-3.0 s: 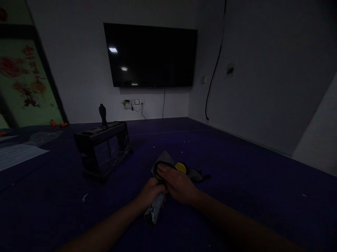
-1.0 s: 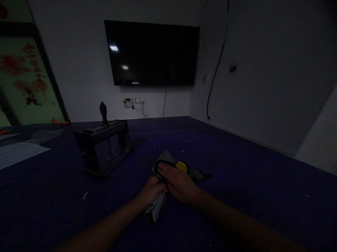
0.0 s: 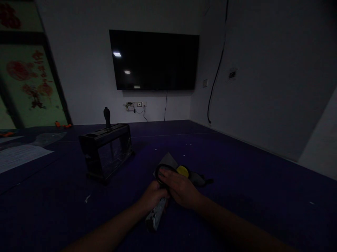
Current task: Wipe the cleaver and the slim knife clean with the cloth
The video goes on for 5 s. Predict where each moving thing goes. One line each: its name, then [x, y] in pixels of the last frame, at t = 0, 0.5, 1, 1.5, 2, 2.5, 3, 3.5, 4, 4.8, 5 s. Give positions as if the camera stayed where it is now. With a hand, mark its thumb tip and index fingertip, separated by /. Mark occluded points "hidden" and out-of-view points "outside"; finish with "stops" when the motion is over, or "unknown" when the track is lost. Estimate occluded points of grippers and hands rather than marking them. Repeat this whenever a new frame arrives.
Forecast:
right hand: [170, 187]/[158, 178] [170, 186]/[158, 174] [170, 187]/[157, 176] [170, 184]/[159, 172] [170, 185]/[158, 174] [170, 182]/[160, 169] [172, 184]/[161, 173] stops

